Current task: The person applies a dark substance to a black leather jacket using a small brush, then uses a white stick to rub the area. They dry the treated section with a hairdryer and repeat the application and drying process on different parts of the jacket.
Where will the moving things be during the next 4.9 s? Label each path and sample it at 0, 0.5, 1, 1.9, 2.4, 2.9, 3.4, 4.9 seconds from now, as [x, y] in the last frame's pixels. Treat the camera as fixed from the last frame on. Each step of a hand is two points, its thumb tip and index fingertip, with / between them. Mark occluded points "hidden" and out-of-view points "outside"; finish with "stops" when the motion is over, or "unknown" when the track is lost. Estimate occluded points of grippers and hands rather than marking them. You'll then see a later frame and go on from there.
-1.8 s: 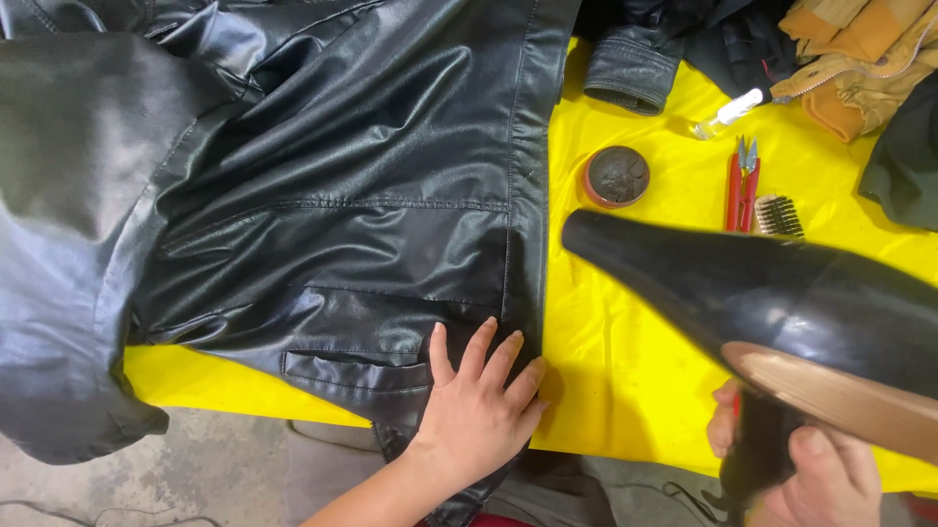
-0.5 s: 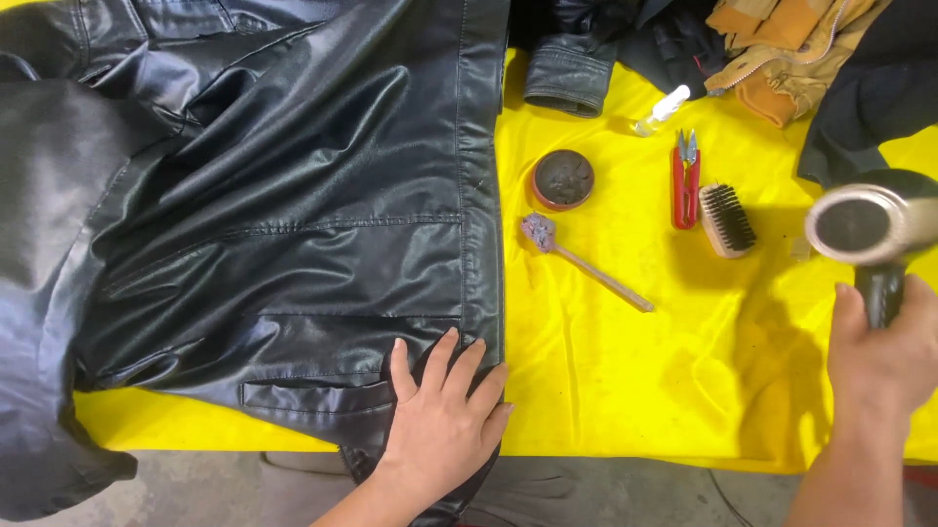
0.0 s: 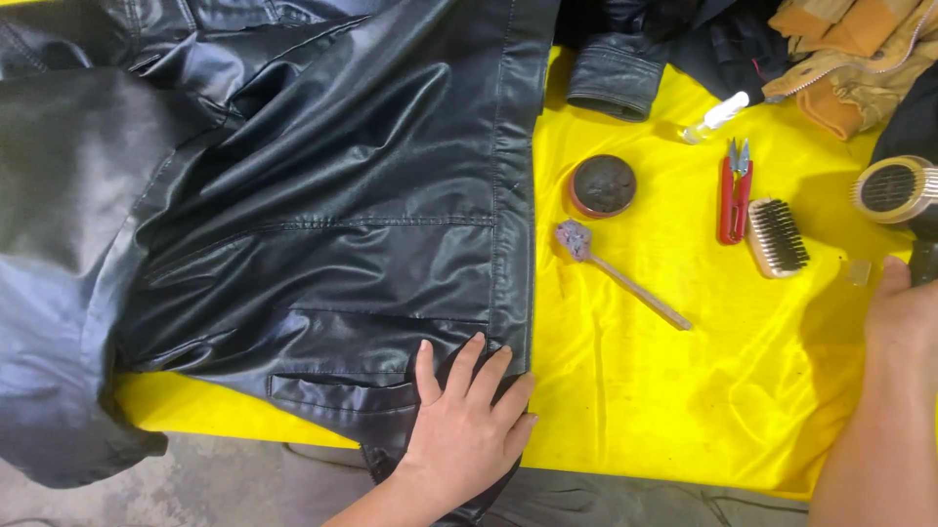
black and gold hairdryer: [931, 260] [882, 249] stops
wooden applicator stick with purple-grey padded tip: [616, 272] [616, 272] [620, 261] [628, 215] [573, 237] [547, 278] [544, 247] [580, 232]
left hand: [529, 415]/[525, 388] [528, 417]/[522, 388] [495, 357]/[493, 309] [491, 234]/[500, 207] [485, 233]/[497, 215] [479, 230]/[498, 213] [473, 231]/[494, 213] [510, 214]/[522, 204]

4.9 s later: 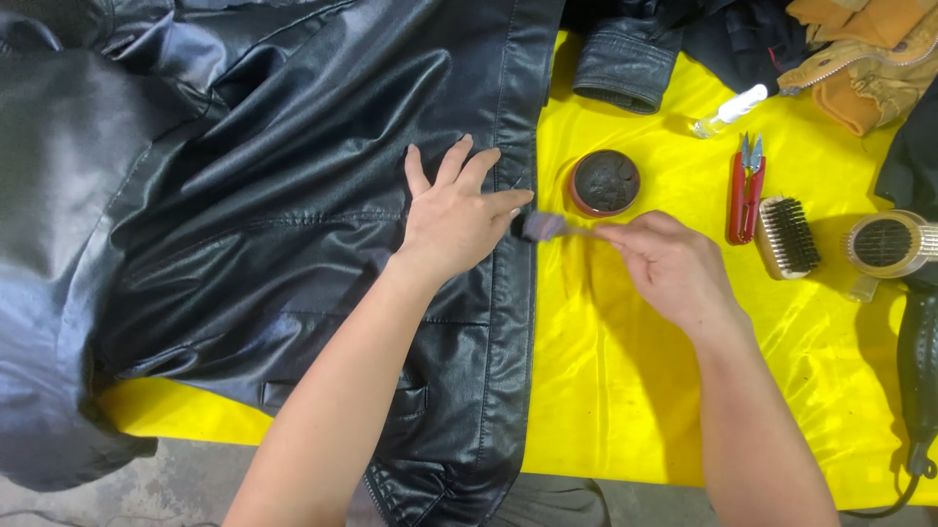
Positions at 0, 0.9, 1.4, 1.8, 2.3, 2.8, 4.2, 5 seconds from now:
wooden applicator stick with purple-grey padded tip: [583, 231] [564, 276] [649, 197] [639, 216] [559, 245] [548, 271] [572, 286] [651, 197]
right hand: [621, 247]/[597, 238] [603, 275]/[579, 272] [693, 215]/[661, 200] [671, 231]/[649, 220] [596, 269]/[569, 258] [587, 288]/[559, 285] [615, 284]/[592, 281] [676, 226]/[659, 213]

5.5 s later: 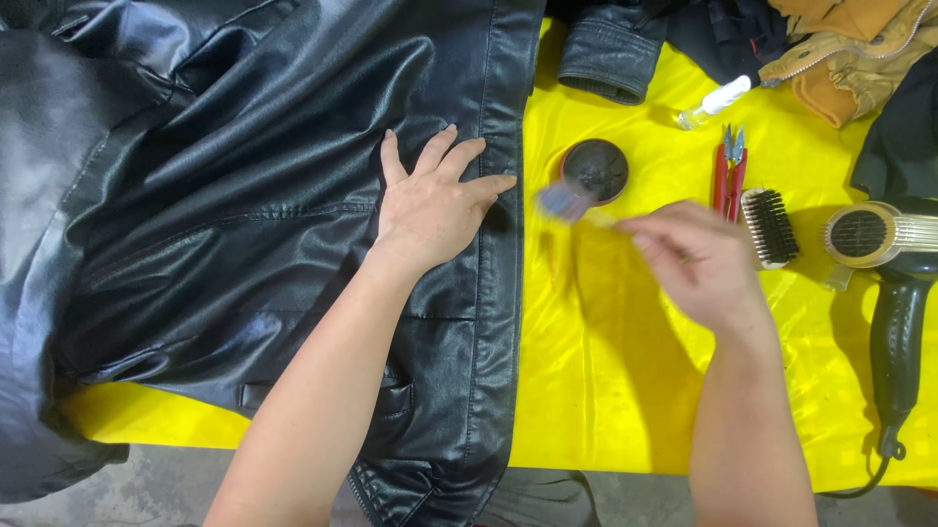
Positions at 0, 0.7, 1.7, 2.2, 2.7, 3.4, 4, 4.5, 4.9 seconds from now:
wooden applicator stick with purple-grey padded tip: [604, 220] [550, 240] [588, 246] [625, 197] [556, 252] [562, 253] [645, 190] stops
left hand: [488, 196]/[507, 184] [485, 187]/[502, 169] [479, 183]/[499, 167] [477, 186]/[498, 171] [484, 190]/[502, 174] [483, 188]/[502, 177] [485, 193]/[501, 182] stops
right hand: [637, 228]/[618, 218] [581, 262]/[560, 253] [623, 272]/[596, 259] [648, 221]/[631, 207] [595, 264]/[575, 251] [596, 269]/[574, 261] [681, 215]/[667, 199] [670, 223]/[653, 208] [676, 221]/[656, 206]

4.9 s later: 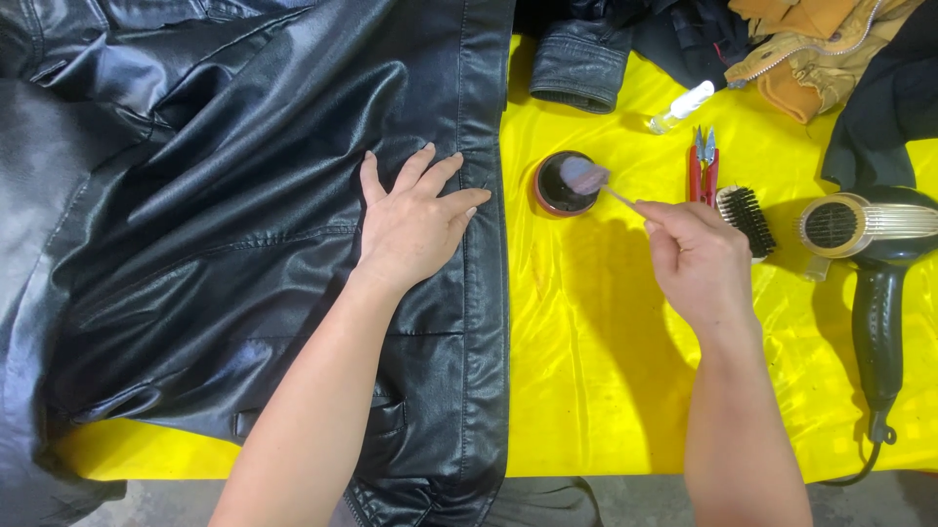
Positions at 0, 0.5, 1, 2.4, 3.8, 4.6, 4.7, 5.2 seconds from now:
wooden applicator stick with purple-grey padded tip: [620, 199] [620, 203] [639, 196] [665, 187] [641, 188] [513, 264] [514, 281] [514, 296]
left hand: [469, 209]/[484, 198] [491, 212]/[499, 187] [577, 224]/[553, 149] [563, 228]/[595, 137] [559, 206]/[546, 96] [470, 189]/[479, 181] stops
right hand: [653, 223]/[633, 210] [653, 224]/[641, 210] [671, 216]/[659, 203] [701, 209]/[693, 196] [672, 221]/[655, 207] [559, 271]/[539, 266] [555, 278]/[536, 274] [559, 281]/[532, 275]

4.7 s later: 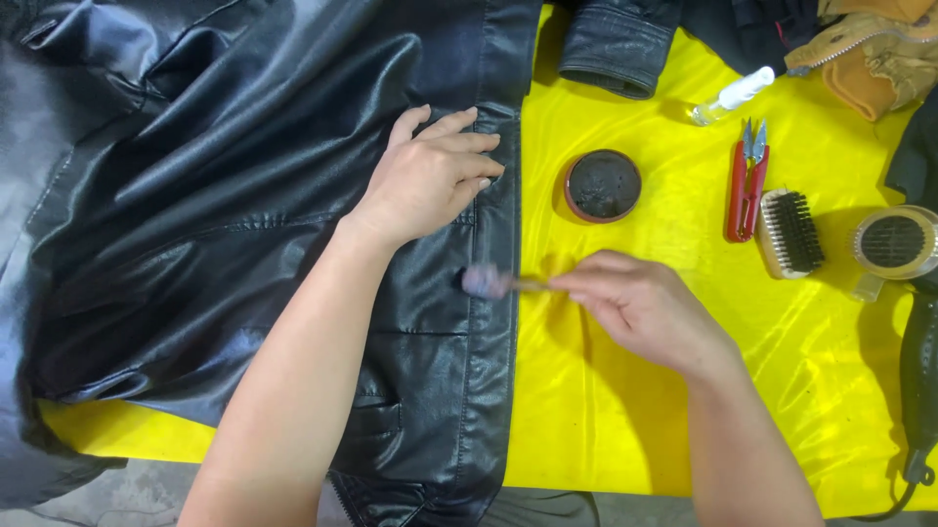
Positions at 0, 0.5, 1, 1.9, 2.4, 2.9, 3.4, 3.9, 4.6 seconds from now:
wooden applicator stick with purple-grey padded tip: [529, 284] [528, 301] [536, 291] [556, 322] [639, 213] [598, 233] [535, 238] [519, 259] [554, 259]
right hand: [574, 285]/[553, 279] [579, 288]/[550, 280] [590, 292]/[558, 284] [612, 301]/[581, 293] [695, 232]/[670, 217] [652, 245]/[630, 232] [574, 253]/[558, 244] [559, 271]/[546, 260] [598, 275]/[587, 264]

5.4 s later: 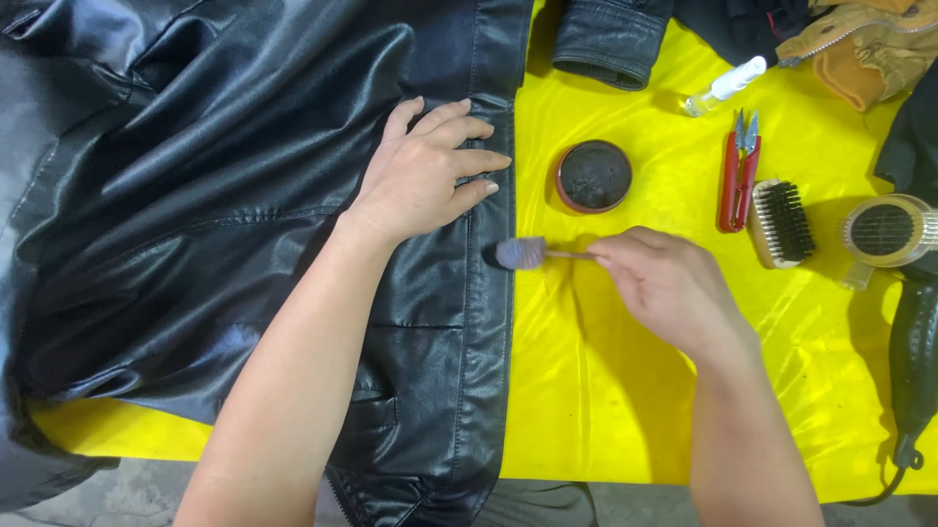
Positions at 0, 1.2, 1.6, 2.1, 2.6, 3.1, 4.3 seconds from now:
wooden applicator stick with purple-grey padded tip: [563, 255] [555, 246] [554, 236] [538, 231] [562, 243] [638, 191] [548, 277]
right hand: [608, 259]/[593, 246] [594, 256]/[592, 249] [594, 247]/[585, 241] [583, 240]/[566, 233] [611, 249]/[592, 246] [682, 220]/[663, 200] [605, 279]/[575, 273]

